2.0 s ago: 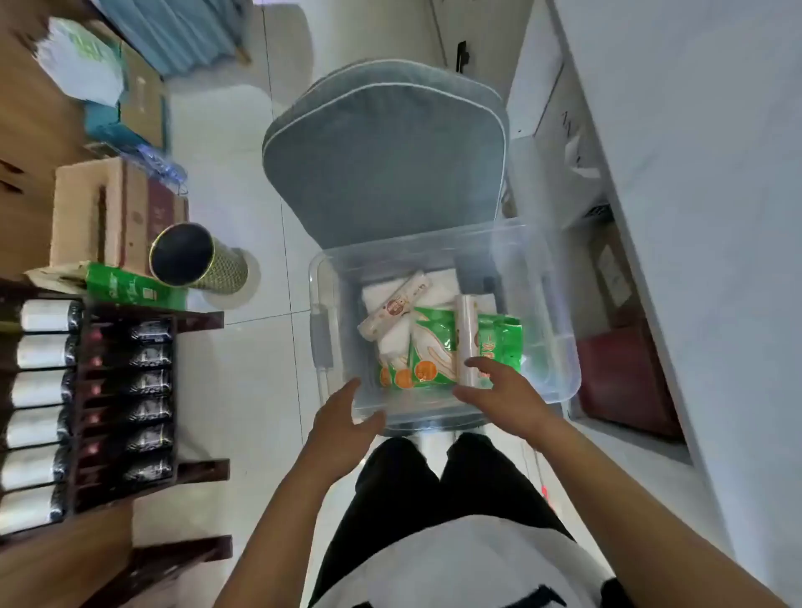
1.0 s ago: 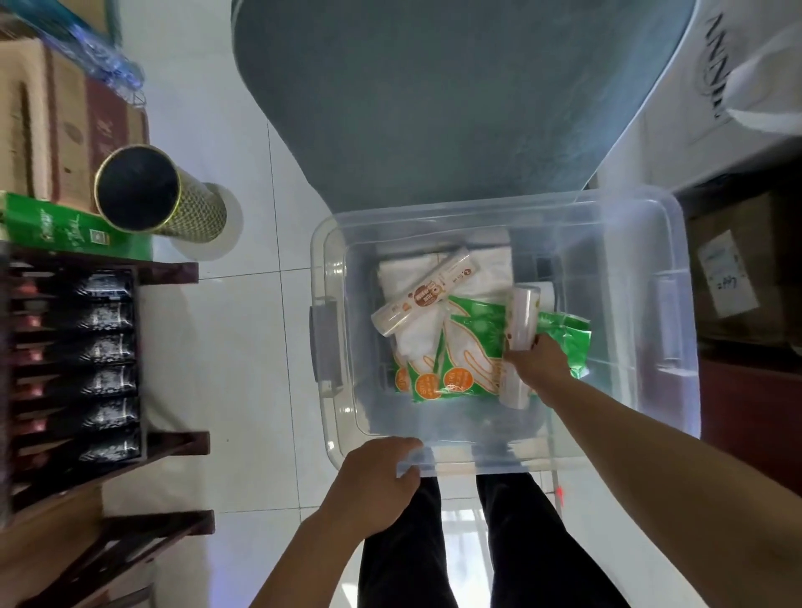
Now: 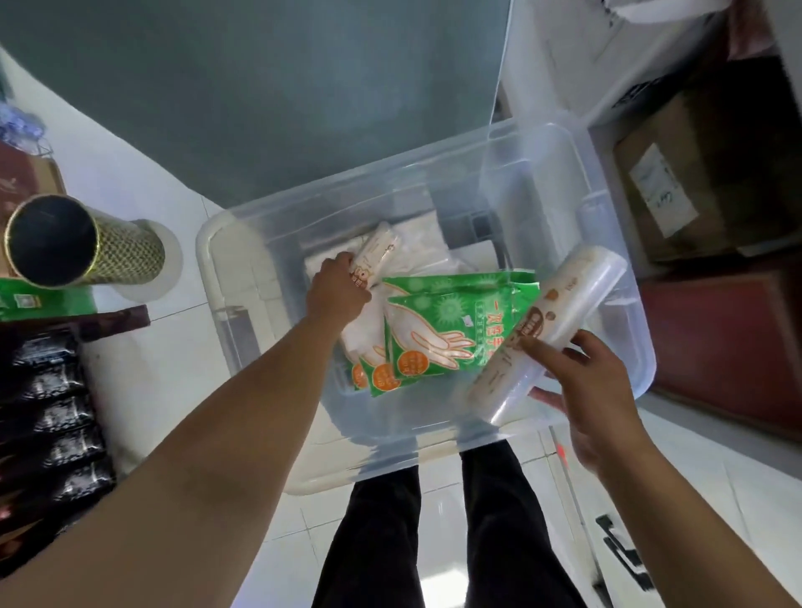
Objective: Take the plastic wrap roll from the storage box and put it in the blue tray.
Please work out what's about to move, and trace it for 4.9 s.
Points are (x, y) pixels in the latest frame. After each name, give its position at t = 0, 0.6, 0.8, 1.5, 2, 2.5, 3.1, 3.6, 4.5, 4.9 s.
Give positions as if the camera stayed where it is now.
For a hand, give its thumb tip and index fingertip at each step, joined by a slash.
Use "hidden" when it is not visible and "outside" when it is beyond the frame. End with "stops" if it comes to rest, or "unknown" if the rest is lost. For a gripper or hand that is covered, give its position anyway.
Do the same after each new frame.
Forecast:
plastic wrap roll: (546, 333) (744, 469) outside hidden hidden hidden outside outside outside hidden
plastic wrap roll: (361, 271) (373, 405) (475, 560) hidden hidden hidden hidden outside hidden hidden
left hand: (371, 294)/(352, 265) (420, 443)/(354, 345) (540, 605)/(492, 515) unknown
right hand: (523, 343)/(535, 329) (669, 489)/(707, 420) outside unknown

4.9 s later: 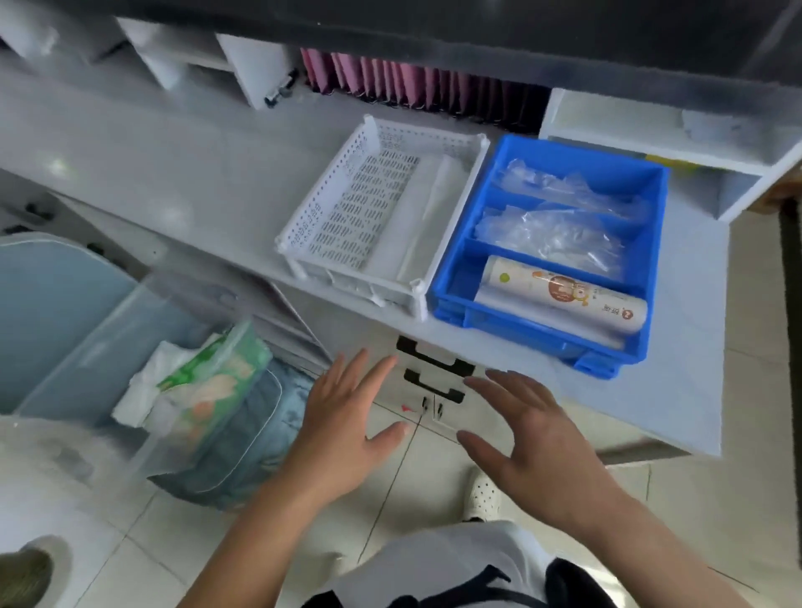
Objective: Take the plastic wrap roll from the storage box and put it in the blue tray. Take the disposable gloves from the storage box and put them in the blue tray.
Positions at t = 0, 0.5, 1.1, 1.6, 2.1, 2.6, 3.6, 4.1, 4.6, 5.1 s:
green disposable glove pack: (211, 382) (211, 382) (211, 382) (211, 382) (211, 382) (212, 371) (184, 303) (187, 298) (91, 295) (39, 365)
green disposable glove pack: hidden hidden (192, 427) (192, 427) (192, 427) (192, 427) (213, 383) (198, 378) (9, 359) outside
left hand: (411, 416)/(397, 345) (118, 598)/(90, 527) outside (56, 408)/(45, 396) (139, 411)/(120, 399) (151, 401)/(127, 394) (184, 379)/(184, 364) (167, 382)/(177, 368) outside outside
right hand: (466, 430)/(470, 373) (167, 578)/(179, 517) (43, 416)/(49, 394) (97, 365)/(112, 351) (177, 392)/(180, 369) (200, 373)/(196, 371) (175, 309)/(166, 306) (178, 296)/(174, 287) (91, 287)/(83, 275) (10, 367)/(13, 347)

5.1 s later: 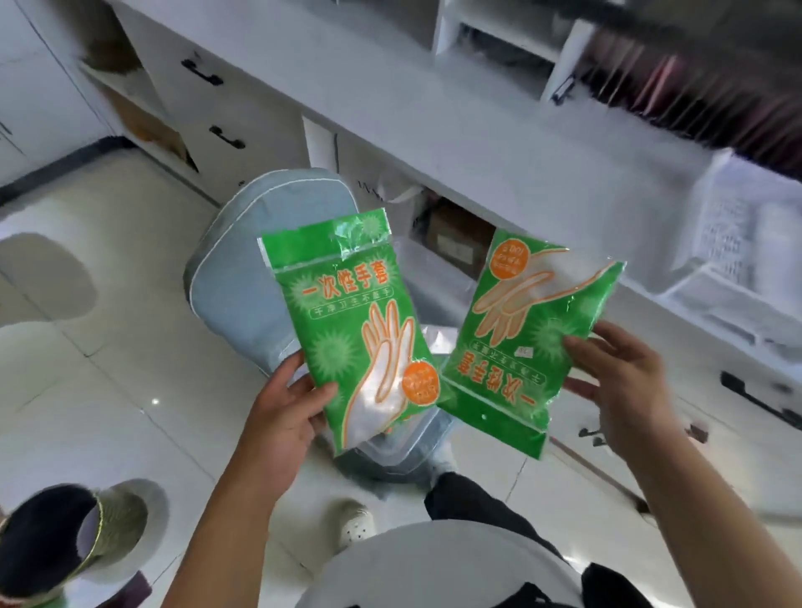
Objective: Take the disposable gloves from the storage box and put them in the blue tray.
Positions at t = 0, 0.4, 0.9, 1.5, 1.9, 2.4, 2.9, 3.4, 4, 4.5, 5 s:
green disposable glove pack: (526, 338) (693, 446) outside outside outside outside outside outside outside outside outside
green disposable glove pack: (355, 328) (513, 353) outside outside outside outside outside outside outside outside outside
left hand: (335, 388)/(331, 346) (476, 389)/(471, 349) (771, 391)/(756, 348) outside outside outside outside outside outside outside outside
right hand: (566, 342)/(564, 320) (775, 470)/(772, 446) outside outside outside outside outside outside outside outside outside

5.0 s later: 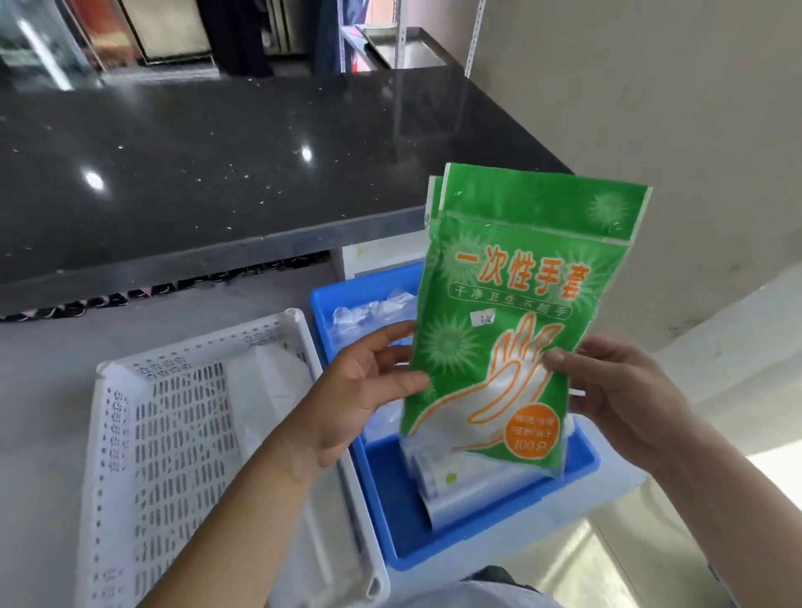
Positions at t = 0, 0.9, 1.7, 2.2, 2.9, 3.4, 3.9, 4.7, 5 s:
green disposable glove pack: (516, 320) (613, 305) (596, 253) (422, 268) (408, 275) stops
green disposable glove pack: (434, 207) hidden hidden hidden (329, 288) stops
loose clear plastic gloves: (373, 318) (419, 317) (416, 304) (438, 362) (417, 358) (420, 303) (424, 331) (415, 318) (407, 323)
left hand: (425, 378)/(430, 326) (445, 318)/(420, 318) (400, 309)/(405, 313) (394, 378)/(421, 370) (398, 363)/(405, 361) (394, 302)/(405, 284) (394, 339)/(400, 323) (370, 312)/(383, 314) (366, 346)/(370, 348)
right hand: (551, 365)/(530, 347) (671, 321)/(660, 303) (653, 269)/(654, 251) (459, 226)/(433, 224) (412, 305)/(400, 286) (461, 282)/(447, 281) (456, 310)/(447, 312) (442, 303)/(441, 310) (446, 312)/(439, 319)

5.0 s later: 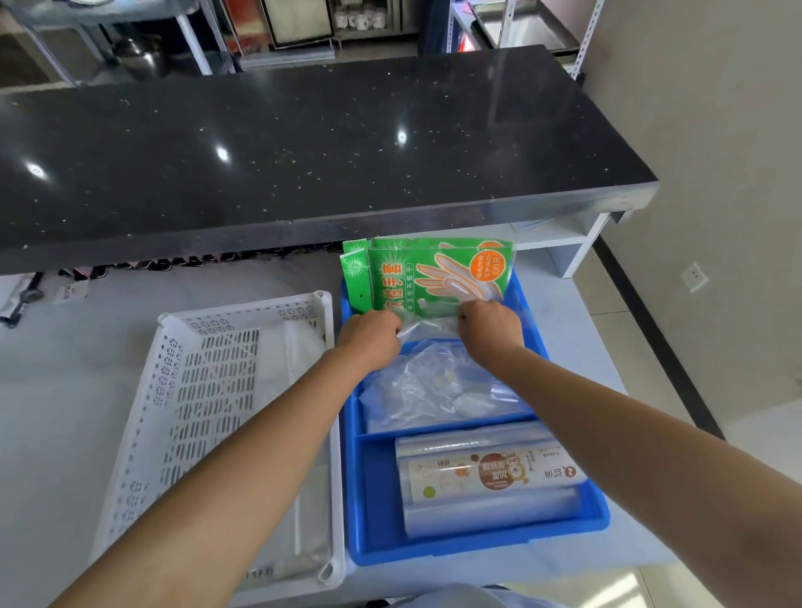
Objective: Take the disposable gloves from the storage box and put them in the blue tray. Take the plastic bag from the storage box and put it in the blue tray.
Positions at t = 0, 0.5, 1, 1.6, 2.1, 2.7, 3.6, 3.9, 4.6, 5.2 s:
left hand: (385, 338)/(391, 341) (428, 382)/(429, 337) (432, 359)/(418, 333) (441, 341)/(427, 294) (441, 350)/(415, 319) outside/(262, 583) outside outside outside outside
right hand: (476, 317)/(469, 324) (450, 381)/(453, 331) (433, 360)/(434, 330) (479, 345)/(480, 315) (467, 351)/(472, 332) outside/(361, 526) outside outside outside outside

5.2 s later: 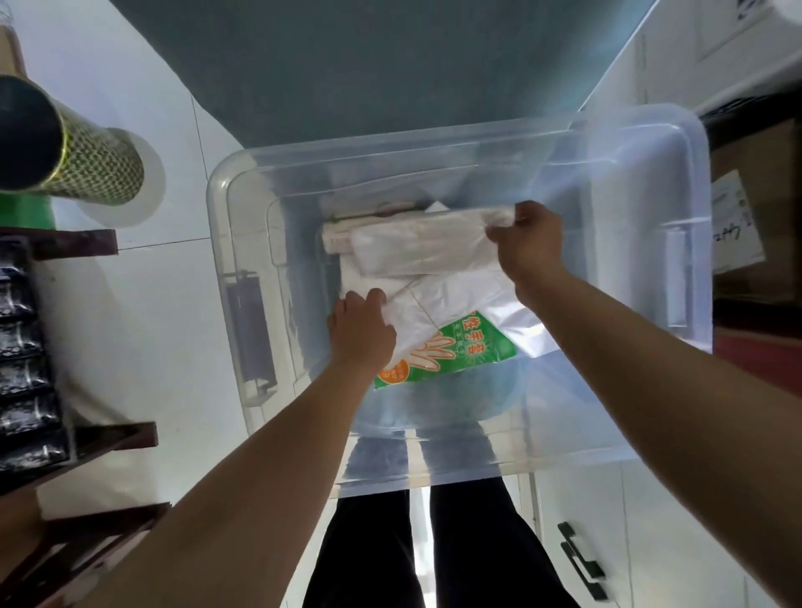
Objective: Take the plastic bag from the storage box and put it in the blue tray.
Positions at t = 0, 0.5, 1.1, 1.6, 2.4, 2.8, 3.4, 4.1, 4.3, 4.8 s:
banded bundle of white plastic bags: (429, 243) (606, 373) outside hidden hidden hidden hidden hidden hidden hidden
folded bundle of white plastic bags: (420, 305) (437, 296) (714, 390) hidden hidden hidden hidden hidden hidden hidden
left hand: (385, 322)/(379, 296) (417, 310)/(409, 289) (657, 454)/(727, 373) unknown
right hand: (486, 228)/(496, 222) (653, 374)/(658, 362) unknown

